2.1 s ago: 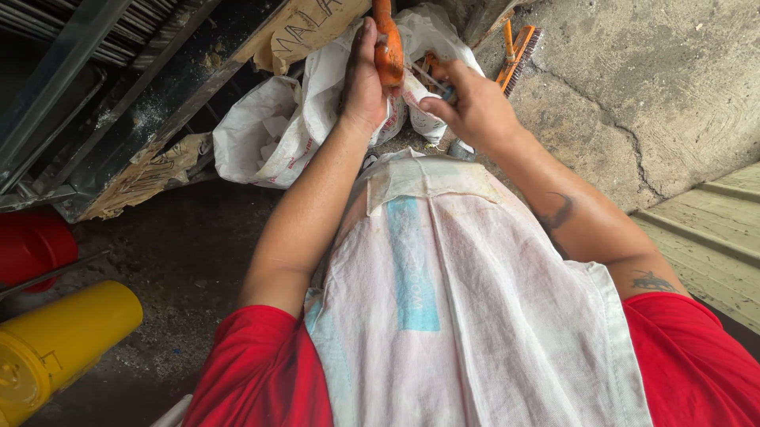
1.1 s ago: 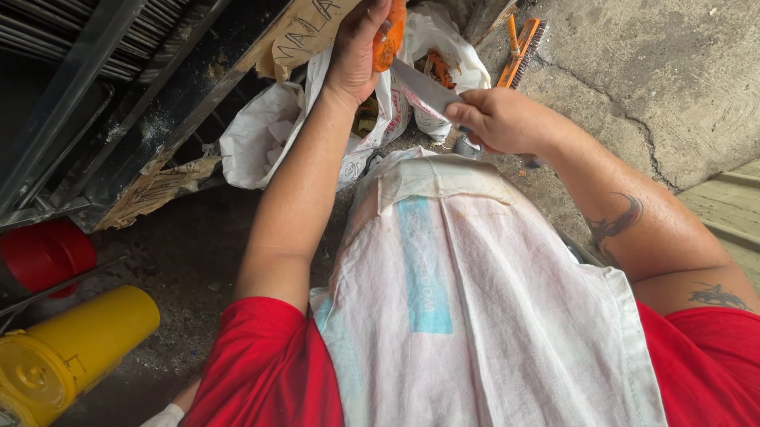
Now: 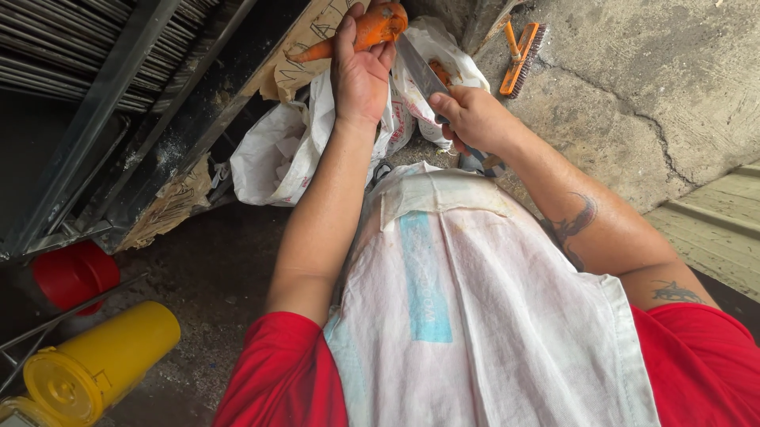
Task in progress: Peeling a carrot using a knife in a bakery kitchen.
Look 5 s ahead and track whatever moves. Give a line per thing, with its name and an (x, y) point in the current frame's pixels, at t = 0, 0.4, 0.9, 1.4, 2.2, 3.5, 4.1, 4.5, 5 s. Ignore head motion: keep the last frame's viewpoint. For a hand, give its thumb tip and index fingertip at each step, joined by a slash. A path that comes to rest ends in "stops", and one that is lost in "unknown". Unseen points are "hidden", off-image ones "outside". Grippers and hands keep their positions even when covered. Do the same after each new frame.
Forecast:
orange carrot: (362, 31) (365, 22) (363, 36) (360, 51) (369, 52) (344, 35) (348, 43) (350, 46) (365, 48)
knife with blue handle: (439, 95) (438, 89) (467, 91) (452, 93) (444, 107) (433, 91) (440, 98) (430, 104) (415, 96)
left hand: (346, 26)/(360, 4) (351, 20)/outside (345, 30)/(373, 26) (338, 15)/(356, 30) (349, 7)/(372, 26) (303, 24)/(298, 6) (300, 19)/(326, 19) (317, 19)/(349, 24) (332, 25)/(362, 33)
right hand: (433, 96)/(440, 119) (444, 74)/(438, 111) (459, 104)/(473, 105) (453, 104)/(475, 100) (441, 113)/(462, 117) (428, 121)/(440, 109) (432, 117)/(443, 105) (433, 128)/(427, 87) (420, 112)/(422, 84)

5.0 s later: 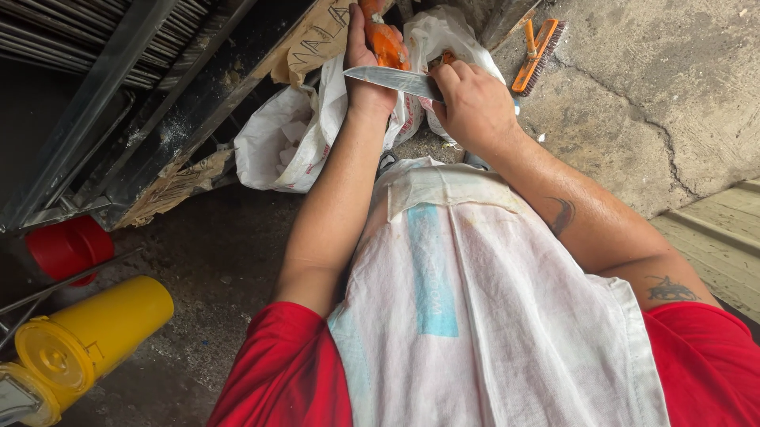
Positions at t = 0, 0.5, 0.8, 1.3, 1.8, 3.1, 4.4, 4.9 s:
orange carrot: (382, 36) (380, 44) (382, 59) (388, 67) (387, 69) (378, 59) (379, 69) (383, 68)
knife with blue handle: (430, 88) (432, 100) (452, 90) (445, 102) (443, 111) (438, 100) stops
left hand: (350, 9)/(380, 20) (354, 16)/(384, 8) (374, 21)/(409, 31) (389, 36)/(414, 50) (387, 39)/(407, 52) (358, 28)/(371, 25) (363, 44)/(382, 41) (367, 45)/(387, 43)
right hand: (434, 105)/(439, 76) (428, 112)/(434, 93) (451, 105)/(470, 97) (445, 114)/(468, 106) (438, 121)/(458, 115) (451, 111)/(455, 98) (448, 115)/(445, 98) (450, 114)/(449, 99)

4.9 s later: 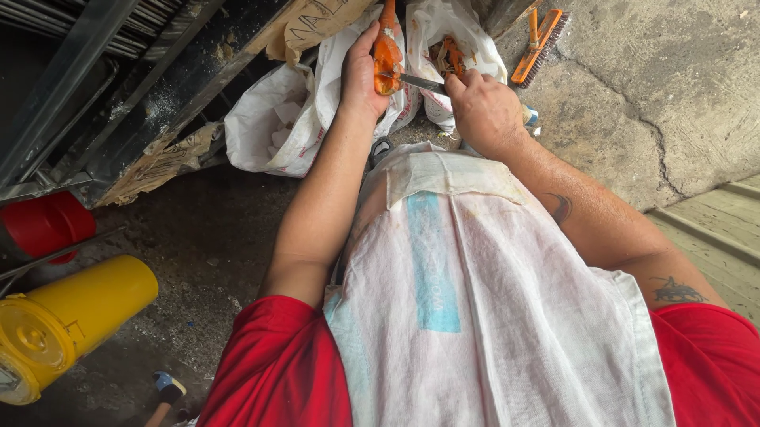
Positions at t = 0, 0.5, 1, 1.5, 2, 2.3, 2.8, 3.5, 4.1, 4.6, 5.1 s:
orange carrot: (387, 50) (390, 48) (394, 46) (393, 43) (396, 48) (395, 48) (396, 51) (402, 57) (410, 59) (407, 66) (409, 67)
knife with blue handle: (442, 88) (449, 96) (460, 91) (444, 90) (444, 88) (443, 88) (442, 90) (431, 96) stops
left hand: (372, 24)/(392, 23) (371, 25)/(392, 19) (376, 20)/(392, 5) (371, 19)/(387, 8) (384, 23)/(394, 18) (379, 22)/(396, 25) (379, 28)/(395, 31) (385, 43)/(400, 47) (393, 49)/(402, 44) (391, 57)/(402, 52) (392, 60)/(404, 59)
right hand: (455, 102)/(454, 86) (444, 104)/(451, 99) (452, 100)/(462, 89) (459, 110)/(451, 80) (462, 110)/(448, 68) (461, 111)/(449, 70) (460, 113)/(447, 76) (446, 108)/(433, 80) (448, 107)/(438, 80) stops

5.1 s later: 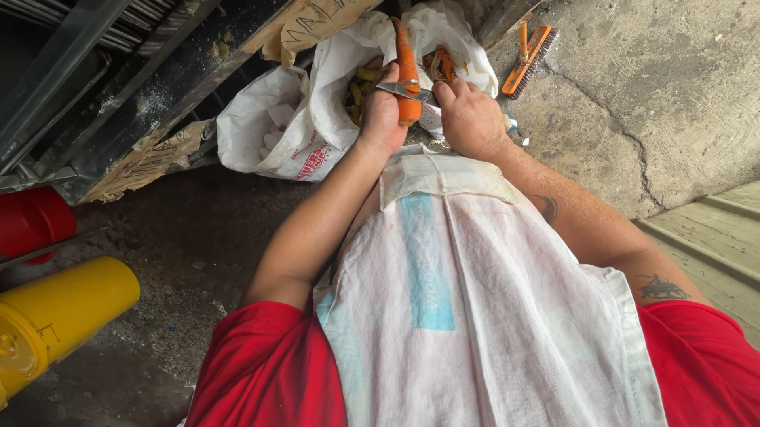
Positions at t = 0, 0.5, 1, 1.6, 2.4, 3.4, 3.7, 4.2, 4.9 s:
knife with blue handle: (432, 98) (436, 102) (444, 84) (436, 83) (442, 81) (459, 65) (461, 64) (450, 70) (424, 91)
left hand: (391, 66)/(403, 66) (395, 60)/(407, 54) (399, 48)/(418, 56) (410, 58)/(434, 54) (405, 54)/(413, 46) (389, 62)/(413, 67) (381, 60)/(413, 54) (375, 57)/(405, 76) (383, 58)/(407, 71)
right hand: (447, 110)/(439, 90) (432, 110)/(436, 92) (436, 92)/(449, 101) (431, 95)/(445, 96) (421, 95)/(450, 92) (434, 73)/(439, 71) (448, 67)/(450, 58) (438, 78)/(439, 59) (436, 104)/(424, 74)

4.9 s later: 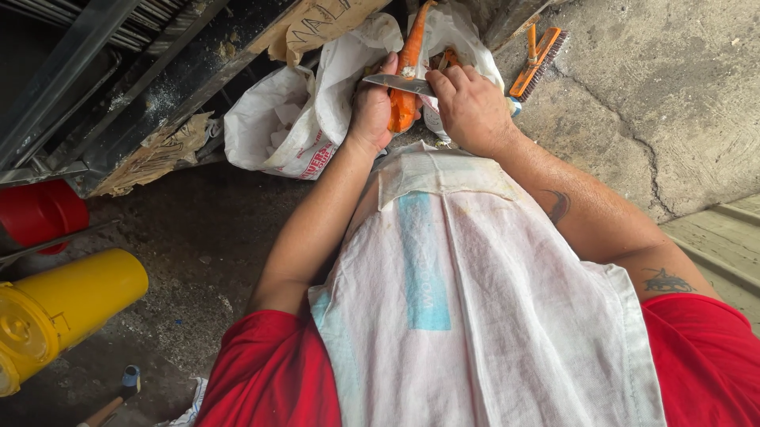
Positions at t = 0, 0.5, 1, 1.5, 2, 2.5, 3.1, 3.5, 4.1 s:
orange carrot: (407, 71) (410, 72) (410, 69) (406, 72) (412, 79) (409, 79) (411, 89) (408, 94) (397, 66)
knife with blue handle: (430, 89) (429, 94) (425, 95) (434, 87) (449, 66) (450, 74) (437, 80) (427, 86) (459, 76)
left hand: (389, 55)/(413, 68) (392, 58)/(409, 65) (391, 56)/(407, 63) (386, 61)/(407, 68) (395, 61)/(418, 74) (396, 59)/(414, 69) (400, 70)/(420, 78) (399, 81)/(415, 87) (383, 45)/(406, 57)
right hand: (442, 102)/(431, 72) (437, 105)/(427, 78) (435, 102)/(427, 77) (443, 99)/(437, 71) (441, 73)/(448, 76) (443, 81)/(456, 84) (435, 92)/(446, 94) (423, 100)/(432, 99) (459, 82)/(463, 65)

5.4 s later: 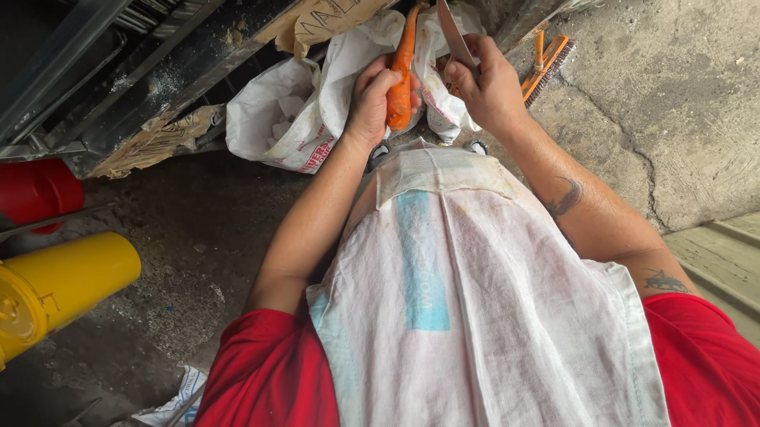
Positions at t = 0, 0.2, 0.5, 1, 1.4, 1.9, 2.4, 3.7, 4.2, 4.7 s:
orange carrot: (401, 74) (395, 70) (396, 67) (389, 60) (394, 63) (400, 65) (398, 55) (396, 49) (386, 48) (382, 50)
knife with blue handle: (465, 59) (477, 56) (462, 61) (458, 94) (458, 90) (453, 101) (449, 90) (465, 70) (450, 83) (442, 84)
left hand: (396, 73)/(411, 62) (381, 64)/(402, 60) (382, 63)/(405, 61) (379, 75)/(391, 35) (387, 76)/(400, 35) (389, 81)/(405, 43) (396, 73)/(404, 37) (394, 66)/(406, 30) (379, 66)/(398, 24) (363, 19)/(397, 32)
right hand: (449, 64)/(464, 43) (464, 60)/(471, 39) (451, 69)/(457, 48) (458, 105)/(455, 78) (460, 102)/(446, 64) (450, 111)/(440, 78) (450, 98)/(440, 62) (480, 86)/(446, 43) (444, 90)/(431, 58) (447, 93)/(427, 58)

